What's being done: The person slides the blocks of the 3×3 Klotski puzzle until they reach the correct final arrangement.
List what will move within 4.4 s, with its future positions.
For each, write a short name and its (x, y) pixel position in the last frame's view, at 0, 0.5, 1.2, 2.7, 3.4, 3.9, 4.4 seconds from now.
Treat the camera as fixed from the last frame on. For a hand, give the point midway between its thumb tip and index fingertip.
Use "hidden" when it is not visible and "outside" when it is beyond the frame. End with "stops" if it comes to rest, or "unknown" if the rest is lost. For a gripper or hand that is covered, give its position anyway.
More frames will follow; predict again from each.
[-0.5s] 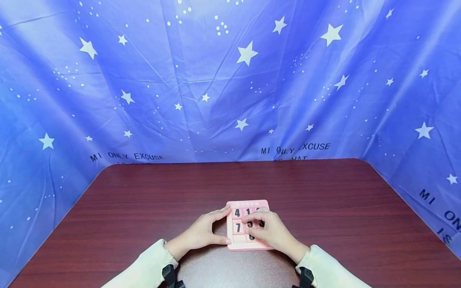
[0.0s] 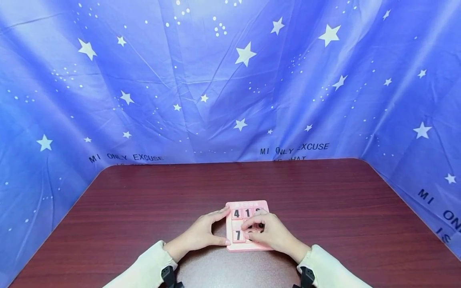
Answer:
pink number 4 tile: (236, 214) (236, 214) (237, 213) (237, 220) (237, 225) stops
right hand: (249, 234) (247, 234) (245, 219) (244, 219) (245, 224) (253, 216) (256, 212)

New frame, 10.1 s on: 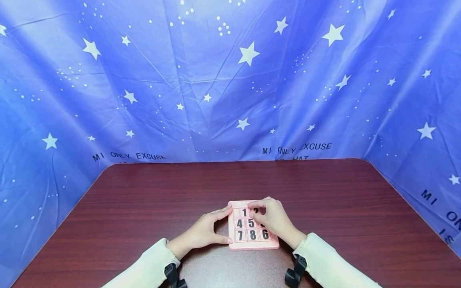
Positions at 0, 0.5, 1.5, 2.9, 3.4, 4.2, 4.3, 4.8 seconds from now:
right hand: (253, 212) (249, 213) (264, 211) (265, 215) (268, 222) (269, 222) (269, 222) (267, 217)

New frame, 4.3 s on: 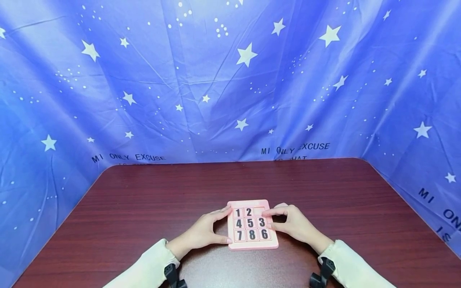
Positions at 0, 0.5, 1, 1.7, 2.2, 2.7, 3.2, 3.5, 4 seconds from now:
pink number 3 tile: (262, 222) (260, 217) (259, 213) stops
pink number 6 tile: (264, 234) (264, 234) (264, 234) (264, 234) (265, 234) (265, 234) (263, 229) (263, 224) (262, 222)
right hand: (268, 222) (266, 217) (265, 213) (267, 214) (270, 230) (271, 235) (269, 229) (267, 224) (268, 223)

